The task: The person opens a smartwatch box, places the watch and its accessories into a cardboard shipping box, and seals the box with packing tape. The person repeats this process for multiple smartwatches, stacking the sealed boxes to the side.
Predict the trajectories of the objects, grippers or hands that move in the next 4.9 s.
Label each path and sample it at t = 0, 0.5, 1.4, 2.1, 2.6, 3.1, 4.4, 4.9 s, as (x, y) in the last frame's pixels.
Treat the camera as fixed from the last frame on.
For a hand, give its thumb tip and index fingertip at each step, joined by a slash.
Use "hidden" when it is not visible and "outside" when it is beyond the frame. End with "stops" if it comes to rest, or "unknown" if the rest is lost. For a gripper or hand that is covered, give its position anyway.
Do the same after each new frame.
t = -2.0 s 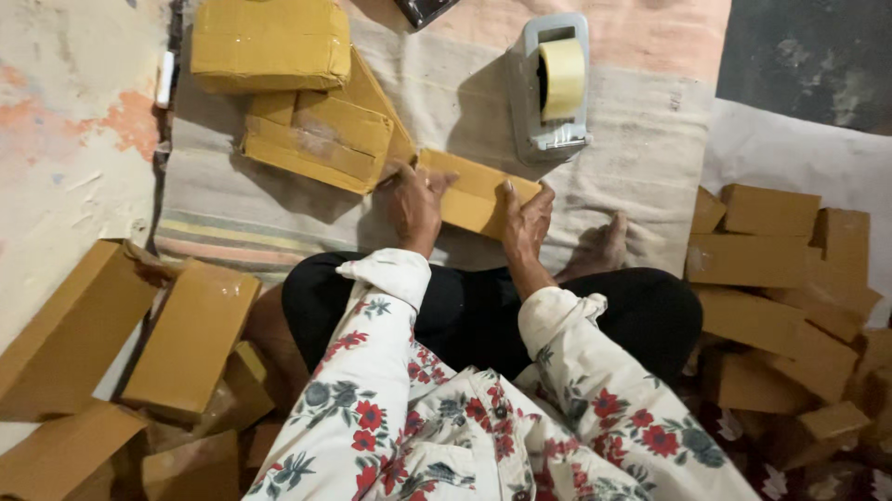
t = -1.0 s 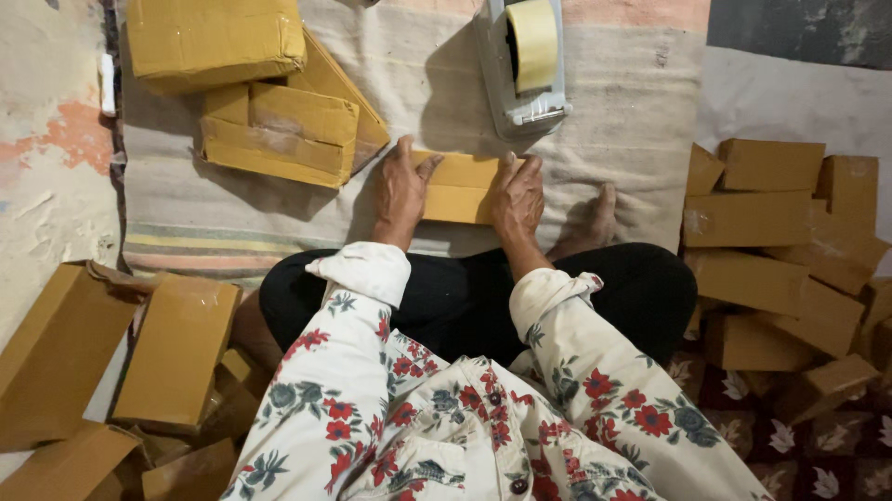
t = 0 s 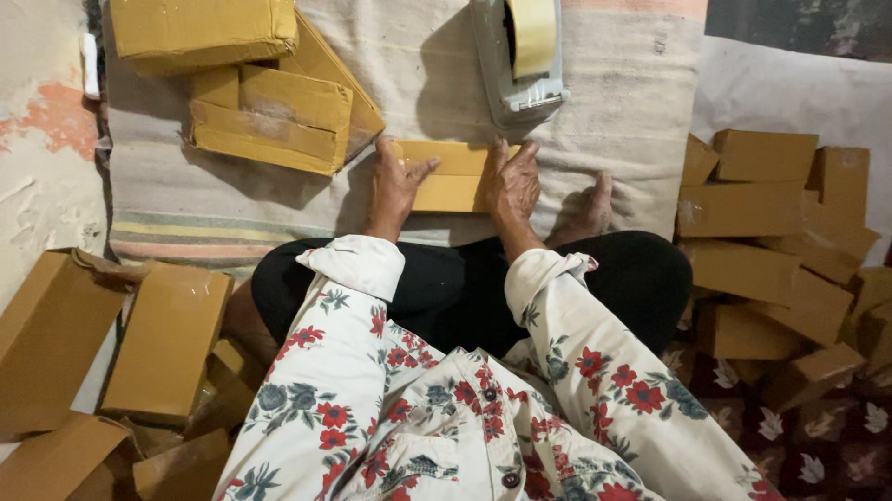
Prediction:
sealed brown cardboard shipping box: (449, 177) (457, 199) (443, 175) (450, 182) (448, 170) (444, 169) (460, 196) (471, 254)
left hand: (440, 157)/(399, 137) (369, 169)/(371, 176) (428, 154)/(402, 146) (426, 151)/(412, 148) (441, 221)/(418, 139) (430, 213)/(395, 141) (393, 193)/(380, 181) (447, 245)/(393, 210)
right hand: (501, 143)/(523, 150) (521, 190)/(525, 194) (445, 165)/(476, 143) (470, 167)/(498, 145) (460, 216)/(489, 131) (471, 189)/(515, 123) (551, 173)/(532, 187) (524, 190)/(525, 180)

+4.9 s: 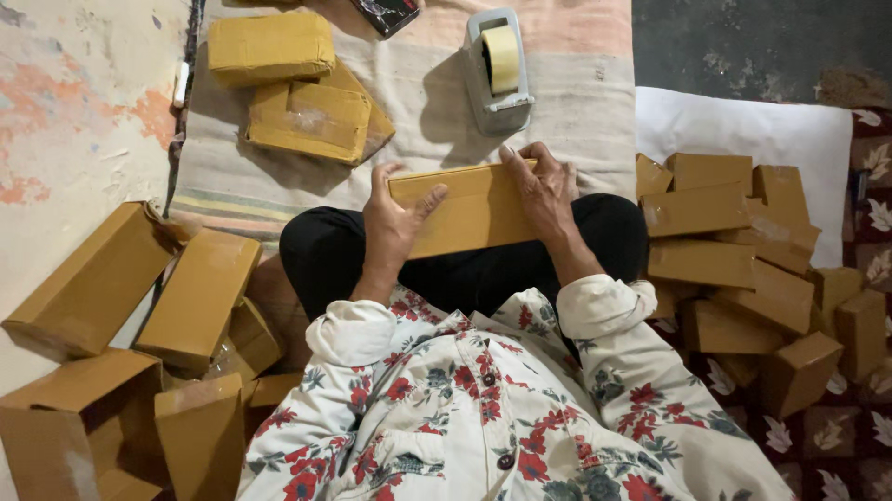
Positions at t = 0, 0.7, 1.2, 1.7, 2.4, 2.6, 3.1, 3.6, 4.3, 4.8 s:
sealed brown cardboard shipping box: (463, 209) (492, 210) (453, 158) (436, 123) (410, 107) (414, 114) (413, 110) (421, 128) (585, 160) (640, 235)
left hand: (443, 190)/(402, 170) (500, 205)/(462, 150) (429, 199)/(438, 122) (446, 145)/(420, 111) (438, 117)/(401, 112) (433, 119)/(398, 113) (430, 114)/(398, 114) (422, 124)/(380, 119) (436, 191)/(421, 174) (427, 236)/(428, 233)
right hand: (504, 155)/(506, 156) (521, 152)/(524, 172) (474, 138)/(515, 122) (463, 135)/(503, 138) (458, 119)/(498, 130) (469, 117)/(498, 125) (472, 121)/(500, 124) (484, 121)/(507, 136) (712, 195)/(705, 190) (737, 231)/(725, 230)

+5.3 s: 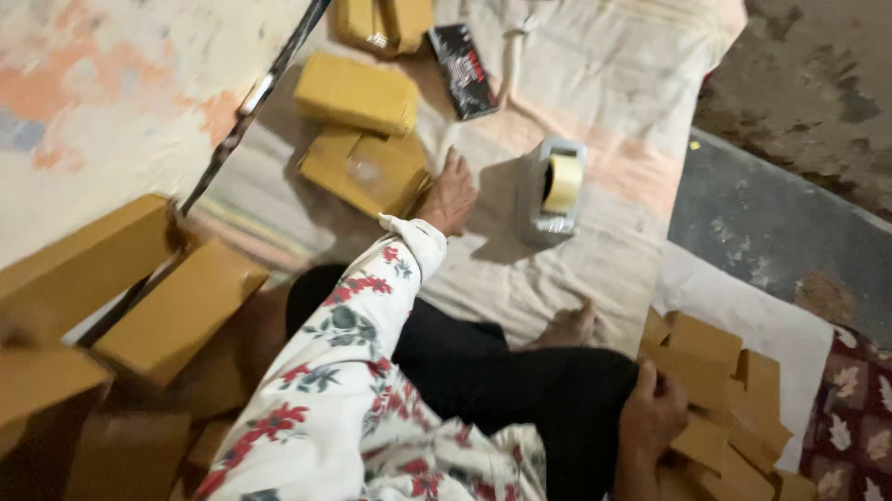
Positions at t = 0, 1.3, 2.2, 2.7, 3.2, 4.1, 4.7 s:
open-ended brown cardboard shipping box: (411, 167) (411, 167) (477, 311) (407, 247) (423, 253) (434, 255) (394, 190)
worn yellow carton with taped flaps: (362, 171) (250, 184) (262, 212) stops
left hand: (462, 211)/(462, 189) (360, 176)/(335, 164) (439, 322)/(466, 324) (394, 263)/(411, 252) (421, 285)/(417, 264) (421, 278)/(415, 228) (364, 186)/(374, 162)
right hand: (647, 361)/(654, 368) (638, 380)/(639, 391) (511, 320)/(509, 294) (491, 312)/(481, 289) (490, 302)/(485, 288) (503, 292)/(500, 277) (524, 276)/(498, 269)

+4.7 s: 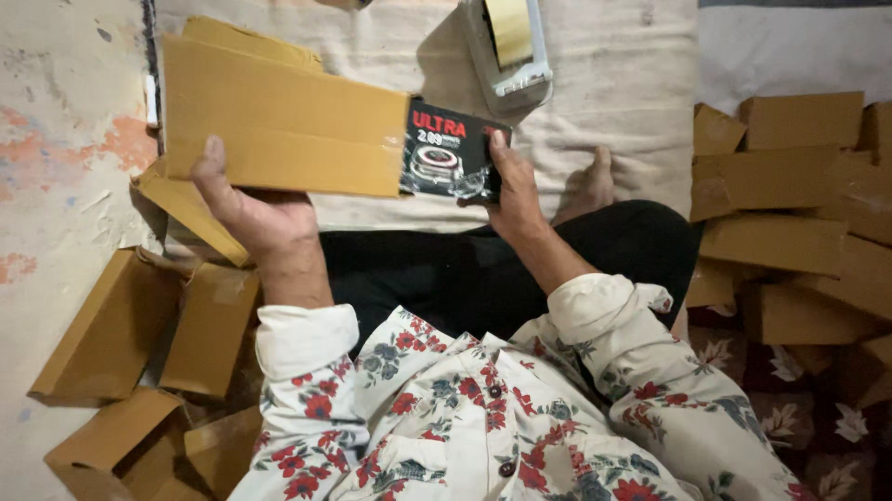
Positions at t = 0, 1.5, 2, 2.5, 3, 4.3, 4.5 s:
open-ended brown cardboard shipping box: (286, 122) (382, 90) stops
worn yellow carton with taped flaps: (192, 212) (192, 212) (200, 236) (208, 271) stops
yellow tape-wrapped parcel: (251, 42) (180, 122) (197, 129) (181, 114) (189, 168) stops
black ULTRA smartwatch box lid: (449, 153) (478, 93) (471, 102) (456, 117) (468, 111) hidden hidden
left hand: (223, 146)/(225, 107) (255, 145)/(249, 144) (271, 271)/(253, 217) (240, 142)/(153, 89) (298, 30)/(289, 52) (372, 147)/(385, 147) (373, 162)/(386, 153)
right hand: (503, 137)/(473, 143) (530, 113)/(510, 109) (521, 118)/(503, 109) (509, 121)/(492, 120) (516, 115)/(498, 112) (447, 154)/(436, 148) (450, 156)/(442, 153)

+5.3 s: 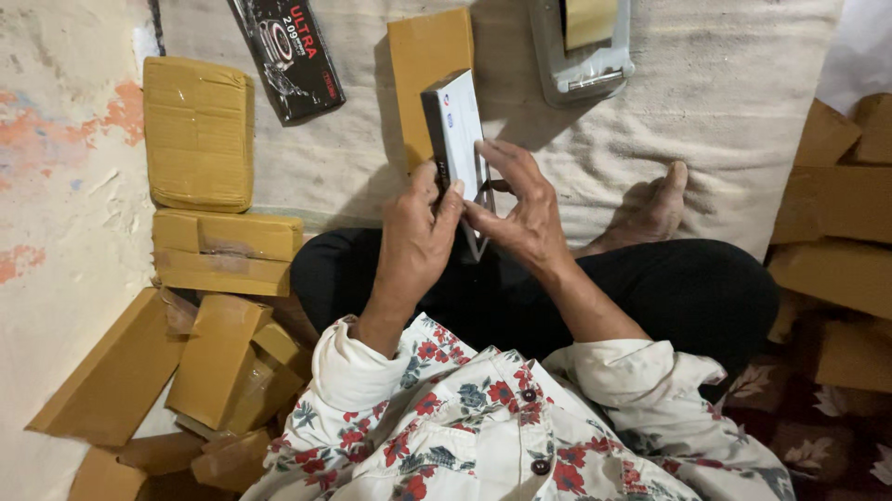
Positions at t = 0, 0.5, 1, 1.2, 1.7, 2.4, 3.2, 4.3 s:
black ULTRA smartwatch box lid: (438, 146) (411, 155) (342, 86) (349, 110) (349, 110) (349, 110) (349, 110) (362, 53)
white smartwatch tray with watch and orange straps: (464, 156) (488, 151) (535, 127) (539, 118) (555, 113) (495, 140) (457, 202) (566, 126)
left hand: (461, 187)/(450, 179) (443, 165)/(443, 133) (386, 114)/(317, 48) (411, 122)/(389, 95) (518, 198)/(469, 124) (414, 145)/(440, 126) (412, 171)/(397, 153) (416, 92)/(343, 80)
right hand: (467, 207)/(484, 145) (530, 185)/(492, 153) (565, 147)/(543, 131) (575, 137)/(556, 124) (536, 153)/(544, 129) (472, 177)/(527, 104) (488, 194)/(498, 201) (572, 171)/(576, 149)

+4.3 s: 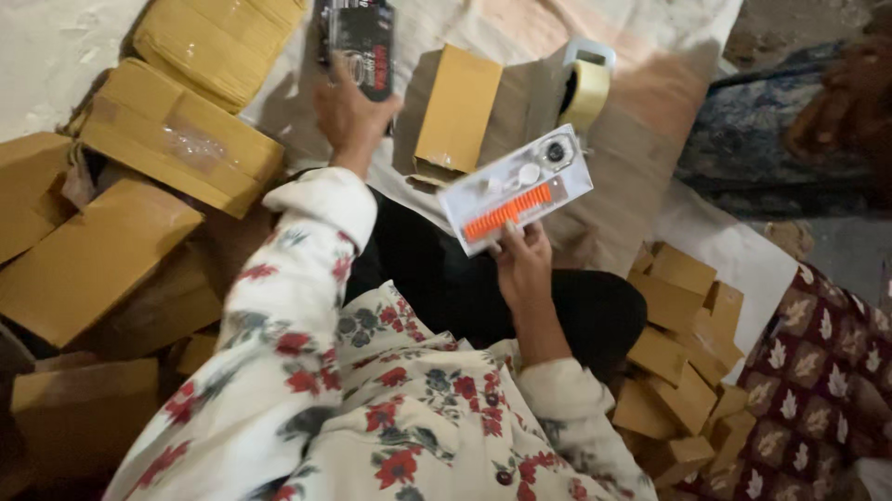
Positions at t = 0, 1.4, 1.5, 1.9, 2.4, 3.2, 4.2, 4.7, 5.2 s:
open-ended brown cardboard shipping box: (457, 114) (457, 114) (457, 114) (457, 114) (457, 114) (442, 130) (366, 106) stops
black ULTRA smartwatch box lid: (362, 45) (456, 136) (463, 141) (477, 193) (471, 222) (503, 180) (473, 161) (475, 159) (510, 145)
white smartwatch tray with watch and orange straps: (514, 188) (475, 176) (470, 185) hidden hidden hidden hidden hidden hidden
left hand: (391, 104)/(328, 53) (426, 182)/(434, 123) (435, 197)/(442, 124) (440, 260)/(463, 175) (451, 226)/(438, 206) (458, 176)/(409, 97) (444, 137)/(449, 148) (410, 108)/(403, 92) (383, 127)/(393, 99)
right hand: (507, 221)/(513, 207) (453, 213)/(464, 186) (447, 216)/(458, 187) (473, 247)/(455, 220) (482, 246)/(479, 233) (519, 191)/(520, 181) (491, 190)/(482, 184) (497, 183)/(489, 177) (532, 174)/(520, 165)

